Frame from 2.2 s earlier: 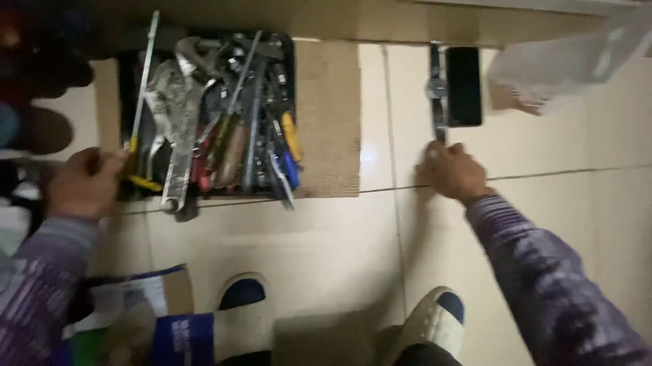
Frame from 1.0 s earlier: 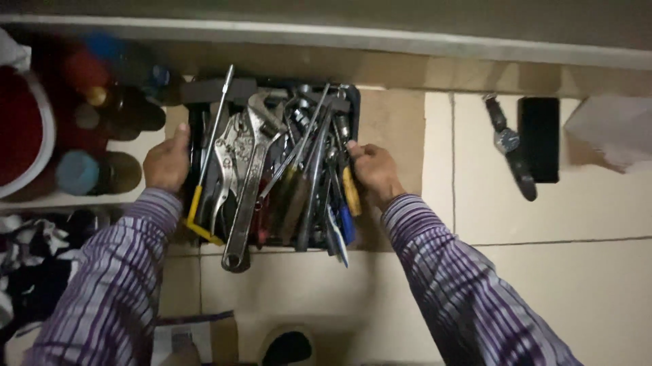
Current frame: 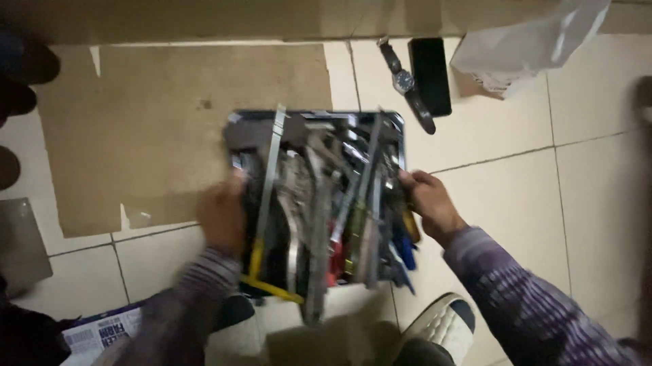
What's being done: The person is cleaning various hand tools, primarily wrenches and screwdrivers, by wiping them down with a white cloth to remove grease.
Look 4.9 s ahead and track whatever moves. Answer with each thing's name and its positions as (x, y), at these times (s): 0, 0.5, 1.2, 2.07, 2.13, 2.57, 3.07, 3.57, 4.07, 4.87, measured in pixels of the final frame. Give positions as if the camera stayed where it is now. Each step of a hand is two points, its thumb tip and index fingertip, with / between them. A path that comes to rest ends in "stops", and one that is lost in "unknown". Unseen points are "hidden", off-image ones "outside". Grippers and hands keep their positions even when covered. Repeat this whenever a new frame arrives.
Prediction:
black tray of hand tools: (318, 201) (394, 215) (385, 200) outside stops
yellow T-handle socket wrench: (266, 208) (266, 208) (266, 208) (266, 208) (266, 208) (266, 208) (314, 196) (308, 222) outside outside
left hand: (246, 189)/(236, 183) (321, 201)/(317, 221) (319, 212)/(323, 219) (260, 360)/(265, 331) outside/(249, 347) outside outside outside outside outside
right hand: (396, 169)/(394, 181) (456, 192)/(454, 202) (468, 166)/(459, 191) (384, 263)/(385, 260) (383, 262)/(384, 260) (351, 249)/(356, 244) (338, 242)/(342, 240) (328, 263)/(342, 263) outside outside

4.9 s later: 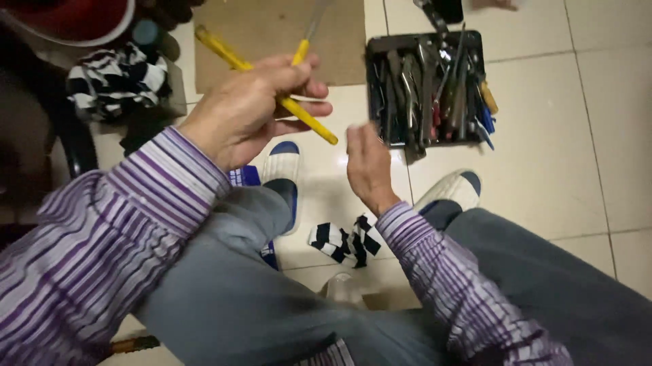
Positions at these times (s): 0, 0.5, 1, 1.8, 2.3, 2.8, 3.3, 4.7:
yellow T-handle socket wrench: (305, 43) (292, 16) (291, 27) (377, 17) (403, 24) outside (436, 11) (442, 48)
black and white striped cloth: (346, 242) (364, 222) (340, 188) (336, 110) (433, 19) (360, 70) outside (484, 34)
left hand: (298, 65)/(315, 66) (268, 72)/(287, 77) (264, 88)/(282, 89) (319, 96)/(331, 115) (356, 91)/(367, 94) (355, 99)/(365, 108) (372, 106)/(383, 111) (384, 123)/(391, 122)
right hand: (349, 142)/(350, 146) (349, 230)/(344, 224) (348, 168)/(344, 152) (345, 55)/(340, 58) outside (390, 6)/(367, 50) outside outside

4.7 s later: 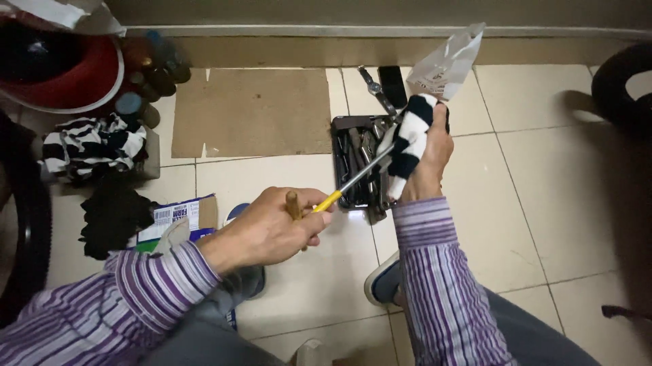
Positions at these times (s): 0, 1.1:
yellow T-handle socket wrench: (359, 176) (293, 123)
black and white striped cloth: (410, 140) (308, 195)
left hand: (325, 219)/(333, 215) (305, 119)/(304, 142)
right hand: (435, 96)/(425, 116) (294, 178)/(303, 177)

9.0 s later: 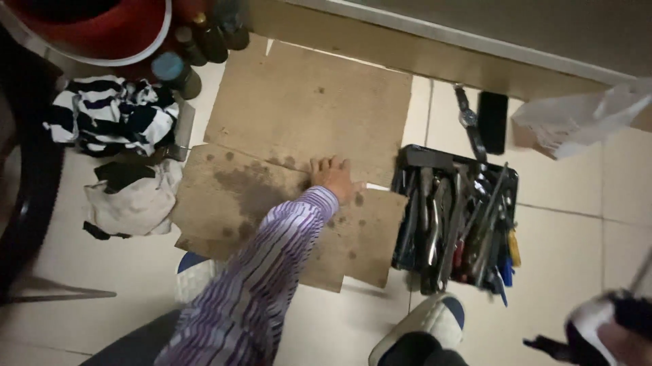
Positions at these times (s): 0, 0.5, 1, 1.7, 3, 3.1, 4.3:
black tray of hand tools: (454, 219) (454, 219) (454, 219) (454, 219) (468, 210) (472, 209) (500, 213)
yellow T-handle socket wrench: hidden hidden hidden (548, 263) (556, 299) (553, 301) (535, 285)
black and white striped cloth: hidden hidden hidden (514, 340) (544, 354) (540, 353) (516, 343)
stained cardboard with blue printed side: (285, 219) (302, 195) (312, 208) (309, 214) (295, 232) (295, 232) (314, 222)
left hand: (360, 183)/(347, 161) (370, 165)/(349, 152) (366, 186)/(353, 168) (323, 276)/(323, 258) (399, 201)/(387, 204) (401, 200)/(390, 204) (347, 283)/(374, 271)

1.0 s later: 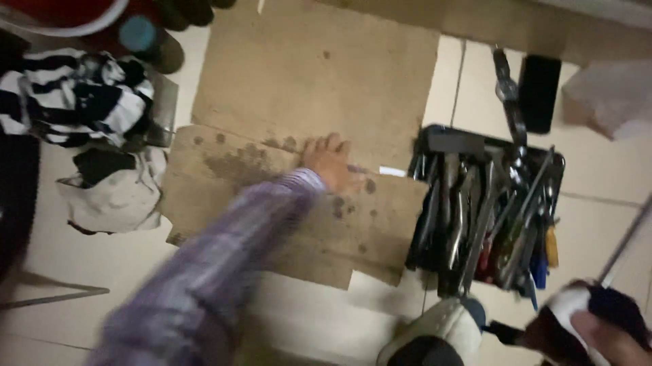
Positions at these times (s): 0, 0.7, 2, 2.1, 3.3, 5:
black tray of hand tools: (485, 208) (485, 208) (465, 201) (468, 202) (502, 211) (502, 211)
yellow T-handle socket wrench: hidden (579, 278) (578, 307) (575, 309) (556, 293) (537, 290)
black and white striped cloth: hidden outside outside outside (530, 359) (514, 339)
stained cardboard with blue printed side: (295, 205) (295, 207) (280, 228) (280, 228) (300, 217) (319, 204)
left hand: (359, 173)/(344, 150) (316, 271)/(316, 249) (398, 185)/(385, 188) (401, 185)/(388, 188) (341, 278)/(370, 264) (356, 261)/(362, 259)

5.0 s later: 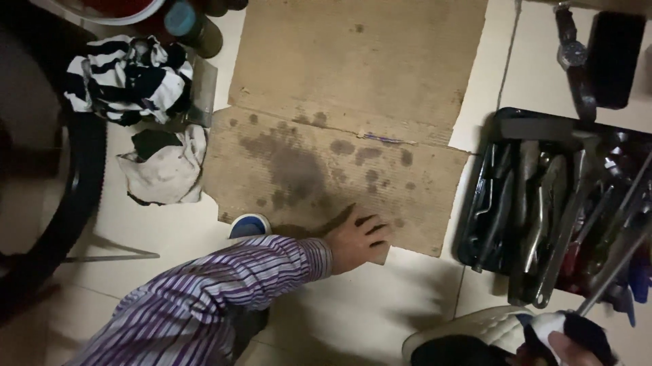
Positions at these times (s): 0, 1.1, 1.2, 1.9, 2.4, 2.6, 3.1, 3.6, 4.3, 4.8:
yellow T-handle socket wrench: (601, 285) (445, 237) (442, 237) (442, 241) (439, 228) (438, 225) (445, 222) (446, 230) (442, 242) (453, 246)
black and white striped cloth: (565, 338) (440, 310) (434, 309) (435, 308) (433, 282) (435, 277) (454, 276) (465, 283) (455, 284) (478, 298)
white cloth: (165, 171) (165, 171) (165, 171) (165, 171) (165, 171) (165, 171) (134, 178) (127, 181) (237, 237) (357, 242)
left hand: (377, 242)/(383, 241) (418, 320)/(422, 307) (416, 309)/(422, 305) (410, 308)/(397, 327) (366, 277)/(367, 277) (341, 241)/(344, 244) (193, 181)/(168, 159) (175, 175)/(171, 169) (214, 207)/(215, 163) (274, 211)/(290, 214)
right hand: (623, 344)/(610, 327) (431, 285)/(426, 280) (427, 283)/(421, 277) (428, 287)/(423, 282) (425, 272)/(431, 262) (424, 272)/(438, 259) (444, 264)/(461, 257) (458, 265)/(475, 279) (446, 308)/(455, 272) (471, 293)/(476, 286)

